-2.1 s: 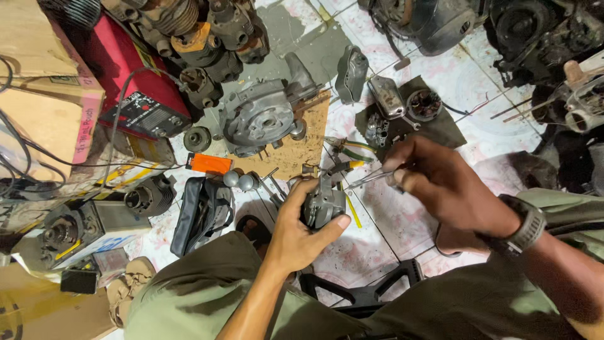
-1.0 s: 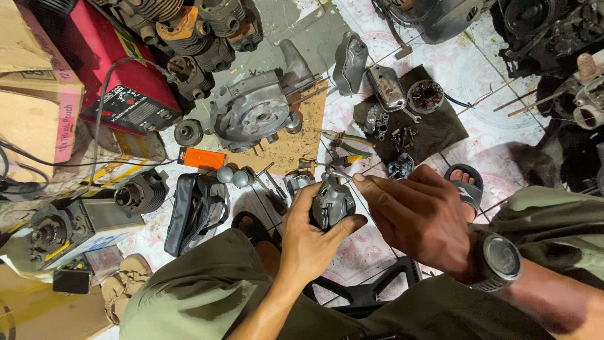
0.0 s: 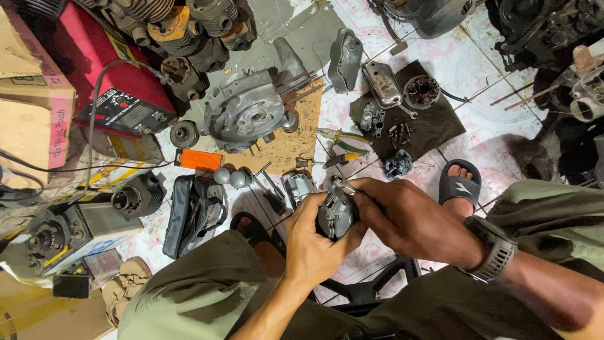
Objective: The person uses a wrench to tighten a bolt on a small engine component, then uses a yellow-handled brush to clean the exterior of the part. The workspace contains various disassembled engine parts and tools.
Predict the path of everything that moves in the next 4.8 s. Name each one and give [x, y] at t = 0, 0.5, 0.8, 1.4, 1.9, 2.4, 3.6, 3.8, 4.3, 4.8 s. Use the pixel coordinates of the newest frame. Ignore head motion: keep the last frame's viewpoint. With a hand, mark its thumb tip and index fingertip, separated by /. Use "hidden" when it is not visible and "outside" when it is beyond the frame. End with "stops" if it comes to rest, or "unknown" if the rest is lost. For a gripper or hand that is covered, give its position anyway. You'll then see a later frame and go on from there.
small gray metal engine component with spring: [337, 212] [338, 216] [338, 224] [325, 205] [330, 205] [334, 210] [319, 203] [323, 207] [331, 212] [331, 213]
silver combination wrench: [357, 192] [358, 192] [366, 177] [358, 173] [358, 185] [363, 183] [388, 169] [381, 188] [355, 197] [349, 194]
left hand: [363, 222]/[339, 198] [354, 232]/[344, 216] [342, 238]/[348, 220] [347, 218]/[324, 191] [351, 215]/[327, 188] [358, 227]/[335, 196] [340, 211]/[323, 192] [346, 216]/[317, 189] [355, 219]/[324, 191] [357, 221]/[327, 191]
right hand: [353, 201]/[353, 212] [357, 203]/[350, 197] [365, 192]/[351, 177] [371, 191]/[350, 167] [361, 198]/[342, 175] [362, 193]/[346, 176] [381, 179]/[383, 164] [383, 204]/[382, 183] [362, 216]/[361, 192] [361, 216]/[358, 200]

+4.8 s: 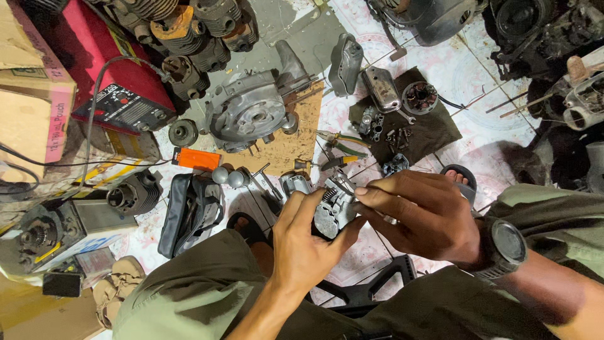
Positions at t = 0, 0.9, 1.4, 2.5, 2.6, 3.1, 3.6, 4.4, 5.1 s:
small gray metal engine component with spring: [334, 211] [349, 230] [356, 232] [325, 204] [324, 205] [346, 230] [347, 226] [331, 213] [324, 208]
silver combination wrench: [355, 191] [364, 168] [370, 182] [356, 182] [354, 179] [368, 180] [379, 172] [364, 171] [369, 158]
left hand: [360, 219]/[330, 189] [374, 253]/[350, 211] [380, 253]/[358, 211] [346, 213]/[319, 187] [344, 212]/[319, 186] [372, 256]/[346, 207] [370, 242]/[347, 205] [357, 229]/[332, 195] [345, 217]/[314, 188]
right hand: [365, 213]/[363, 196] [366, 174]/[355, 161] [372, 183]/[356, 157] [368, 198]/[366, 188] [369, 194]/[367, 187] [368, 183]/[357, 166] [400, 156]/[374, 146] [374, 182]/[362, 165] [386, 169]/[381, 160]

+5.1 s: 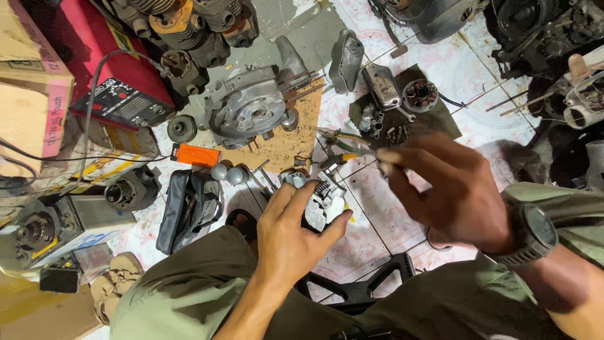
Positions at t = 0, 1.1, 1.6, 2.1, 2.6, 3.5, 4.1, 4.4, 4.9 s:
silver combination wrench: [370, 153] [367, 175] [377, 146] [386, 178] [371, 185] [389, 167] [383, 182] [383, 175] [371, 182]
left hand: [345, 213]/[314, 184] [351, 217]/[321, 187] [349, 214]/[319, 187] [349, 213]/[320, 185] [345, 210]/[318, 183] [342, 204]/[309, 181] [344, 205]/[321, 180] [347, 208]/[327, 180] [341, 205]/[316, 177]
right hand: [387, 165]/[382, 155] [373, 179]/[370, 177] [391, 154]/[379, 147] [379, 189]/[387, 173] [361, 194]/[379, 187] [384, 176]/[379, 159] [374, 189]/[379, 181] [374, 188]/[384, 159] [370, 185]/[369, 176]

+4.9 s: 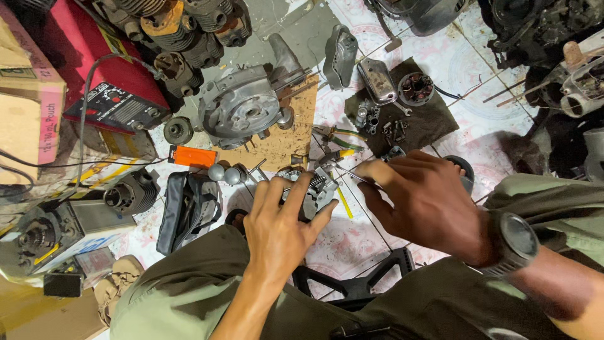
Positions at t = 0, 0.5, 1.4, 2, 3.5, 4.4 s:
silver combination wrench: [361, 178] [367, 162] [375, 169] [358, 174] [378, 168] [365, 164]
left hand: [334, 202]/[307, 175] [337, 204]/[308, 179] [340, 204]/[320, 179] [346, 210]/[318, 181] [340, 205]/[320, 177] [342, 212]/[313, 181]
right hand: [361, 182]/[359, 173] [367, 168]/[365, 157] [366, 182]/[377, 149] [362, 178]/[368, 173] [370, 180]/[374, 141] [367, 169]/[371, 165]

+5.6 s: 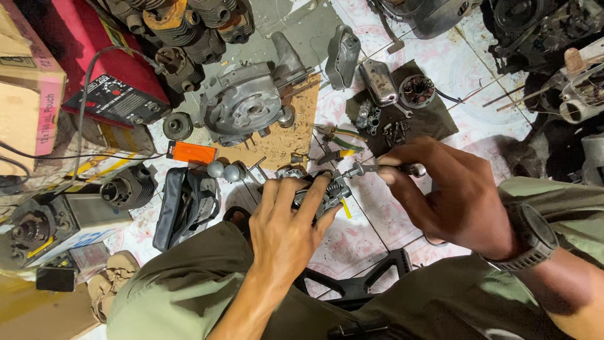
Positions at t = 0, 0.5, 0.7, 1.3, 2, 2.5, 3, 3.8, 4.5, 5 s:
silver combination wrench: [385, 169] [374, 178] [367, 171] [397, 158] [384, 168] [382, 168] [366, 172] [389, 166] [361, 177] [345, 186]
left hand: [341, 204]/[322, 177] [342, 204]/[313, 173] [344, 209]/[314, 176] [337, 202]/[310, 174] [344, 205]/[323, 177] [342, 203]/[325, 179] [344, 207]/[319, 177] [336, 198]/[319, 174] [337, 200]/[316, 172] [340, 207]/[313, 175]
right hand: [384, 178]/[389, 159] [373, 183]/[366, 176] [365, 174]/[369, 166] [391, 162]/[395, 149] [383, 176]/[384, 158] [381, 179]/[380, 157] [364, 174]/[375, 168] [385, 177]/[389, 155] [372, 198]/[364, 191] [361, 193]/[355, 187]

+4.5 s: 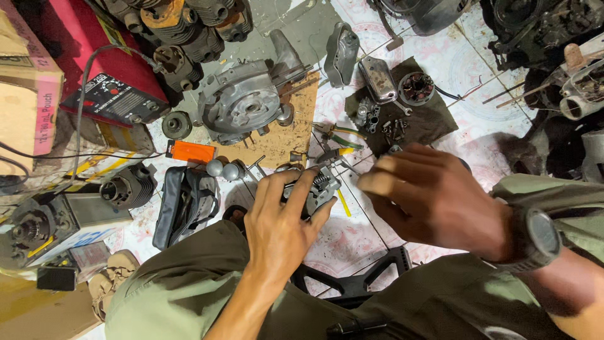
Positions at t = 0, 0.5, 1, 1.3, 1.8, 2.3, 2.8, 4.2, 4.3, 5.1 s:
silver combination wrench: [358, 174] [341, 183] [404, 171] [398, 171] [382, 182] [385, 183] [399, 145] [355, 195] [393, 198] [379, 162]
left hand: [334, 197]/[313, 170] [337, 204]/[310, 172] [332, 197]/[311, 170] [334, 196]/[318, 172] [337, 205]/[314, 170] [330, 208]/[307, 171] [325, 201]/[322, 175] [325, 205]/[318, 172] [325, 207]/[319, 173] [333, 206]/[334, 183]
right hand: [368, 195]/[360, 188] [358, 189]/[352, 183] [393, 177]/[376, 164] [386, 174]/[383, 159] [370, 190]/[368, 176] [373, 188]/[363, 169] [407, 138]/[394, 147] [351, 222]/[361, 213] [395, 197]/[396, 211] [384, 126]/[388, 154]

